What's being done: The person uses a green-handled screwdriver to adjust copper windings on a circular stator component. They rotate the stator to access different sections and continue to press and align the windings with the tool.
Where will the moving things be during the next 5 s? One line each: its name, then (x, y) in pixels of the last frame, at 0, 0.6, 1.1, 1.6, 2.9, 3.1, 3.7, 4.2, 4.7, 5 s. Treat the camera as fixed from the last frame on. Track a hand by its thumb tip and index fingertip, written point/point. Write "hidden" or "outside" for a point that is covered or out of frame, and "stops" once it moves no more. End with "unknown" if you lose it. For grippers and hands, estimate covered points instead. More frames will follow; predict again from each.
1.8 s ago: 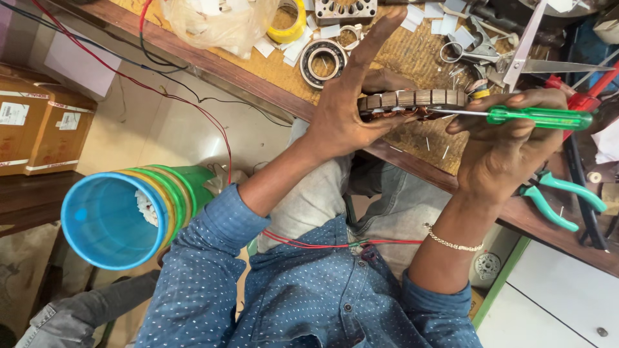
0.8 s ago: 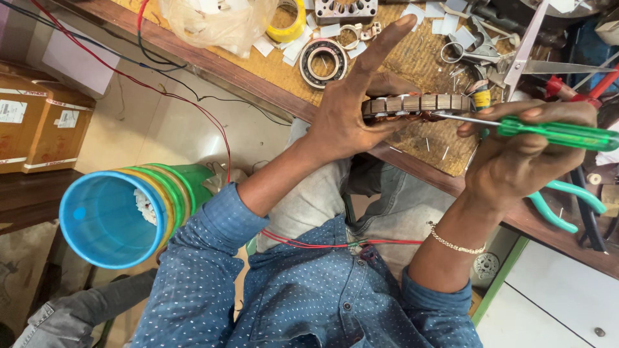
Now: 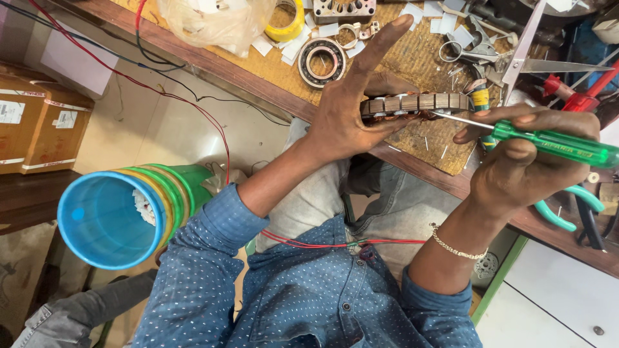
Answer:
circular stator with copper windings: (415, 104) (289, 82) (281, 79) (242, 38) (263, 40) (269, 44) (300, 73) (331, 75) (364, 101) (372, 113)
green-handled screwdriver: (525, 136) (328, 155) (351, 147) (315, 111) (343, 125) (360, 94) (395, 101) (389, 84) (396, 120) (402, 140)
left hand: (409, 121)/(385, 35) (304, 103)/(239, 22) (298, 99)/(236, 23) (265, 66)/outside (280, 62)/outside (288, 67)/outside (311, 91)/(247, 17) (339, 90)/(302, 37) (364, 110)/(345, 68) (370, 120)/(357, 81)
right hand: (515, 151)/(529, 116) (314, 139)/(326, 141) (338, 150)/(361, 142) (294, 113)/(329, 102) (333, 135)/(352, 118) (350, 100)/(375, 80) (378, 111)/(406, 89) (371, 87)/(390, 72) (378, 112)/(394, 107) (383, 131)/(399, 133)

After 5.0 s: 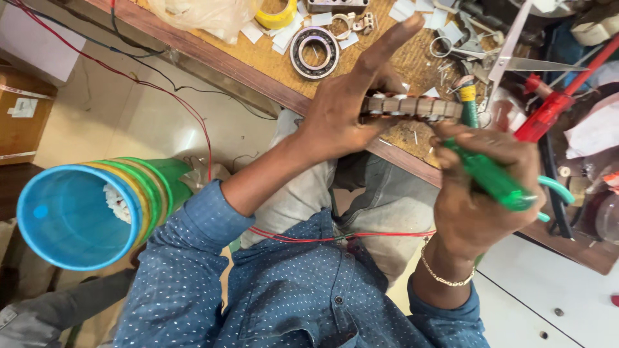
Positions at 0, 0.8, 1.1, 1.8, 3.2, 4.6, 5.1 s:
circular stator with copper windings: (411, 108) (346, 157) (355, 156) (364, 141) (366, 132) (372, 137) (381, 98)
green-handled screwdriver: (476, 164) (531, 240) (514, 233) (491, 216) (412, 150) (441, 152) (443, 122)
left hand: (397, 122)/(394, 39) (318, 196)/(331, 165) (325, 180)/(348, 164) (357, 165)/(336, 114) (333, 113)/(333, 107) (357, 132)/(364, 124) (375, 110)/outside
right hand: (436, 146)/(466, 149) (555, 268)/(542, 223) (541, 262)/(524, 215) (498, 233)/(491, 199) (370, 139)/(382, 122) (406, 115)/(411, 113) (393, 109)/(418, 80)

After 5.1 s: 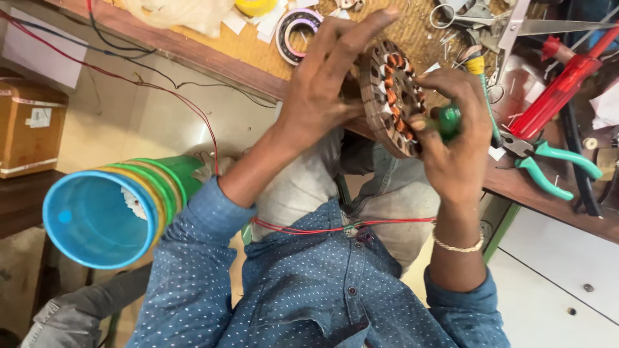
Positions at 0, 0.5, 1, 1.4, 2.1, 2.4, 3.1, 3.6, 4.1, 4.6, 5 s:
circular stator with copper windings: (393, 99) (388, 70) (422, 64) (399, 64) (429, 97) (435, 102) (416, 84) (425, 98) (423, 125) (420, 177) (424, 181)
green-handled screwdriver: (445, 117) (452, 108) (500, 127) (523, 122) (480, 105) (477, 117) (555, 169) (455, 152) (472, 182) (476, 222) (489, 238)
left hand: (387, 108)/(384, 16) (397, 103)/(358, 36) (400, 71)/outside (373, 75)/outside (400, 119)/(438, 65) (404, 121)/(438, 70) (396, 96)/(381, 13) (401, 118)/(401, 18) (406, 139)/(408, 49) (400, 207)/(416, 141) (400, 196)/(421, 170)
right hand: (403, 108)/(423, 83) (427, 98)/(433, 82) (496, 134)/(479, 139) (554, 153)/(526, 130) (508, 106)/(476, 101) (519, 112)/(476, 124) (554, 157)/(539, 156) (434, 138)/(425, 120) (466, 162)/(451, 156) (458, 209)/(459, 203) (467, 223)/(474, 212)

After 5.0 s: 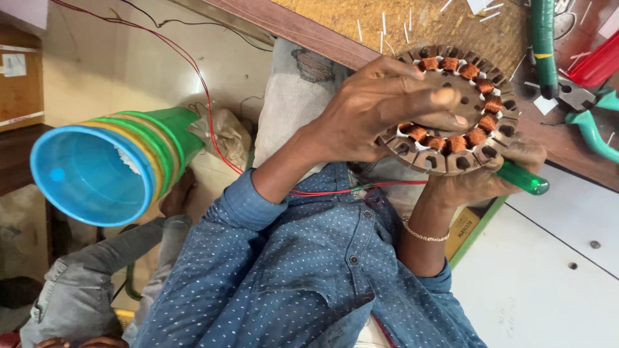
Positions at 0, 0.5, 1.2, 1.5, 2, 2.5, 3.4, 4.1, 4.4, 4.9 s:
circular stator with copper windings: (450, 109) (482, 90) (475, 102) (469, 107) (459, 92) (464, 101) (460, 107) (453, 110) (461, 107) (478, 44)
green-handled screwdriver: (513, 174) (511, 197) outside (592, 195) (604, 190) (582, 163) (573, 199) (574, 160) (572, 159) (588, 168)
left hand: (418, 130)/(452, 90) (451, 118)/(498, 23) (436, 121)/(493, 40) (428, 126)/(488, 77) (419, 105)/(444, 98) (435, 120)/(455, 116) (429, 125)/(466, 109) (412, 137)/(475, 112) (439, 133)/(485, 101) (460, 64)/(480, 12)
right hand: (491, 158)/(499, 148) (488, 178)/(490, 173) outside (606, 209)/outside outside (593, 160)/(617, 155) outside/(581, 192) (557, 138)/outside (575, 148)/outside (584, 166)/(617, 147)

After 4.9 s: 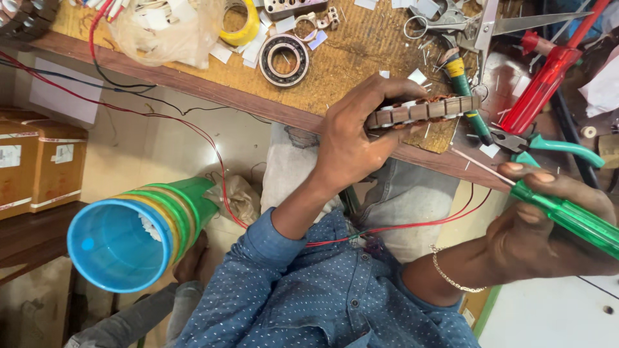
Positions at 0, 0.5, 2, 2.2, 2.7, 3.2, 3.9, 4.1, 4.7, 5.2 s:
circular stator with copper windings: (423, 112) (449, 102) (445, 118) (451, 127) (442, 131) (440, 128) (411, 102) (416, 111) stops
green-handled screwdriver: (537, 200) (567, 94) (530, 174) (524, 194) (608, 205) (615, 215) (545, 112) (573, 148) (543, 141) (538, 135)
left hand: (415, 127)/(416, 92) (435, 119)/(454, 83) (433, 131)/(446, 101) (445, 137)/(457, 107) (426, 139)/(441, 114) (420, 138)/(439, 115) (406, 120)/(407, 76) (409, 130)/(420, 73) (408, 128)/(423, 85) (409, 128)/(421, 90)
right hand: (529, 199)/(558, 181) (577, 88)/(597, 81) (501, 155)/(585, 171) (504, 172)/(577, 195) outside outside (519, 100)/(548, 83) (585, 145)/(599, 125) (538, 142)/(601, 113) (523, 130)/(581, 105)

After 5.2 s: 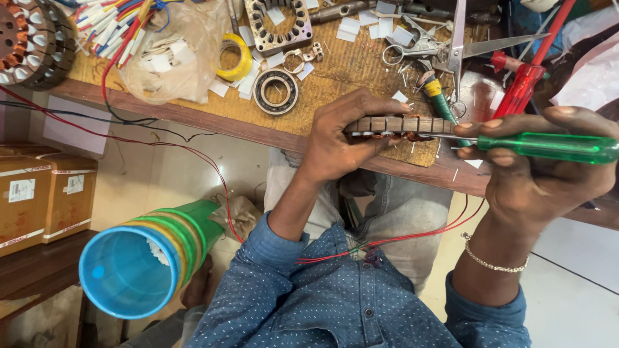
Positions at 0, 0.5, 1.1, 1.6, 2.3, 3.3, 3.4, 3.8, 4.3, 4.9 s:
circular stator with copper windings: (399, 127) (401, 127) (400, 117) (404, 117) (398, 125) (399, 121) (400, 121) (400, 121) (403, 114) (404, 139)
green-handled screwdriver: (513, 144) (508, 138) (469, 177) (539, 187) (529, 186) (483, 157) (481, 156) (483, 148) (549, 200) (571, 198)
left hand: (395, 143)/(401, 108) (385, 143)/(423, 104) (389, 131)/(408, 98) (385, 131)/(407, 94) (375, 141)/(398, 110) (382, 135)/(406, 102) (387, 135)/(406, 101) (383, 135)/(406, 101) (394, 129)/(406, 92) (387, 150)/(406, 91)
right hand: (499, 141)/(549, 114) (496, 125)/(529, 114) (441, 149)/(474, 157) (531, 187)/(566, 163) (530, 204)/(571, 179) (473, 157)/(508, 149) (472, 156)/(508, 147) (484, 157)/(501, 141) (554, 217)/(570, 187) (595, 220)/(595, 191)

